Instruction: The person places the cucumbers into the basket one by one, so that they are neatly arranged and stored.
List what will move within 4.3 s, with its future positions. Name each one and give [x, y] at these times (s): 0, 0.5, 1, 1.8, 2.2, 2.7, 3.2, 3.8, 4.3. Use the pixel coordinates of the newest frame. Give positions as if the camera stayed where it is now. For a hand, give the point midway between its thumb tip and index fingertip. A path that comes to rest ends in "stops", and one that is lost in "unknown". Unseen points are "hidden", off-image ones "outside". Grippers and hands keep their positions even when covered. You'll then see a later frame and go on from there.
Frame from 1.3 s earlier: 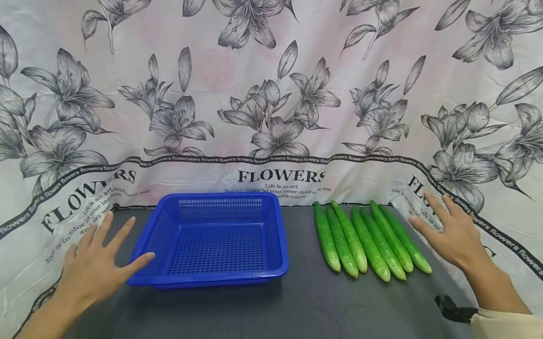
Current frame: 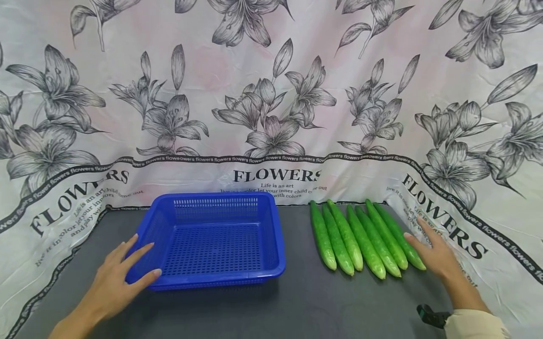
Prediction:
green cucumber: [400, 236] [400, 236] [400, 236] [399, 234] [405, 228] [403, 218] [385, 214] [364, 207] [335, 202]
right hand: [416, 224] [412, 233] [409, 236] [415, 243] [425, 240] [425, 231] [410, 226] [391, 215] [366, 209]

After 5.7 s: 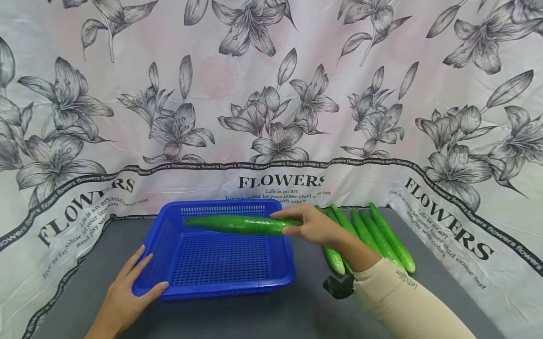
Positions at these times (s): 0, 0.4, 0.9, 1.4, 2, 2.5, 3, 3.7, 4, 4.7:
green cucumber: [242, 225] [229, 240] [221, 259] [222, 274] [223, 277] stops
right hand: [280, 223] [264, 235] [254, 252] [249, 264] [248, 271] [251, 275] [252, 266] [264, 225] [280, 216] [324, 210]

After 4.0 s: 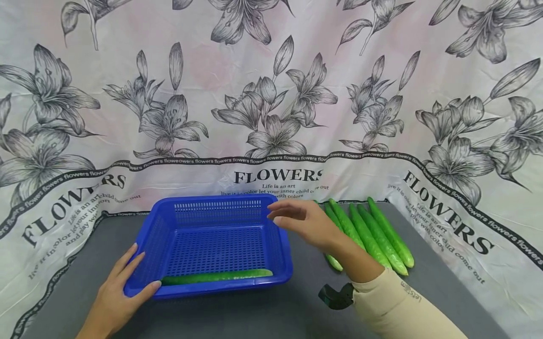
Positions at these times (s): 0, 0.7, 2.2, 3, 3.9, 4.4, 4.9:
green cucumber: [391, 233] [391, 233] [391, 233] [391, 233] [391, 233] [391, 232] [400, 225]
right hand: [276, 214] [322, 207] [381, 214] [395, 218] [395, 226] [398, 232] [407, 225]

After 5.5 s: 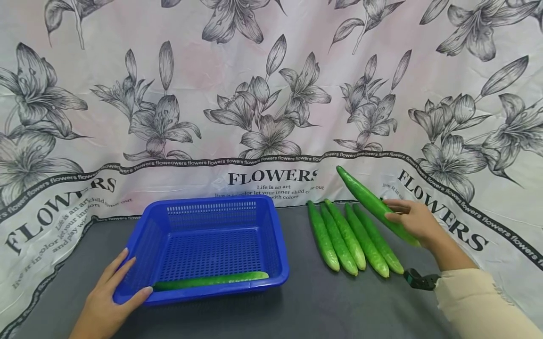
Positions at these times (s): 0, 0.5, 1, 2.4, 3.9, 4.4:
green cucumber: [376, 206] [342, 201] [300, 201] [218, 233] [215, 267] [214, 268]
right hand: [385, 207] [357, 202] [319, 200] [237, 226] [231, 259] [235, 254]

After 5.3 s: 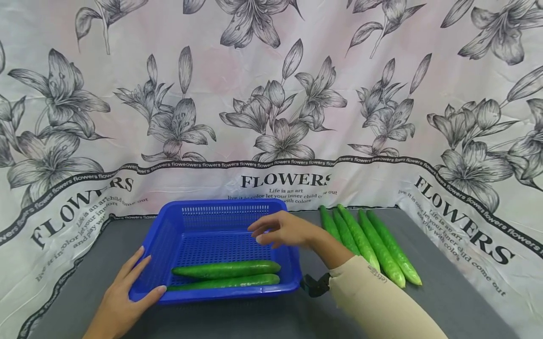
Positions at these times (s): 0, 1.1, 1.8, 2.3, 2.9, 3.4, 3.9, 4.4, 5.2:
right hand: [258, 234] [304, 228] [336, 228] [356, 225] [376, 220] [386, 221] [393, 223] [395, 231] [393, 238]

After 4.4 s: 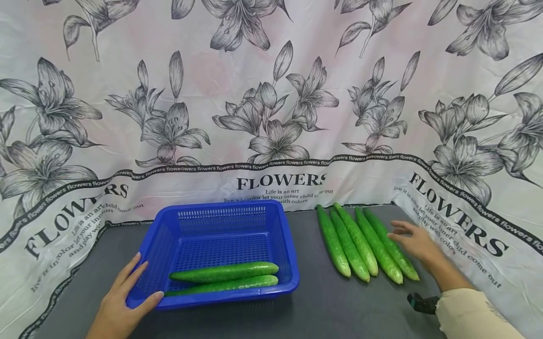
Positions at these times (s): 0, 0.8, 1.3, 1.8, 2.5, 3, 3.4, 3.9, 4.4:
green cucumber: [391, 245] [391, 245] [391, 245] [388, 235] [372, 222] [359, 218] [347, 217] [326, 215] [289, 213]
right hand: [391, 227] [389, 235] [392, 237] [391, 230] [380, 219] [369, 215] [360, 216] [341, 214] [308, 209]

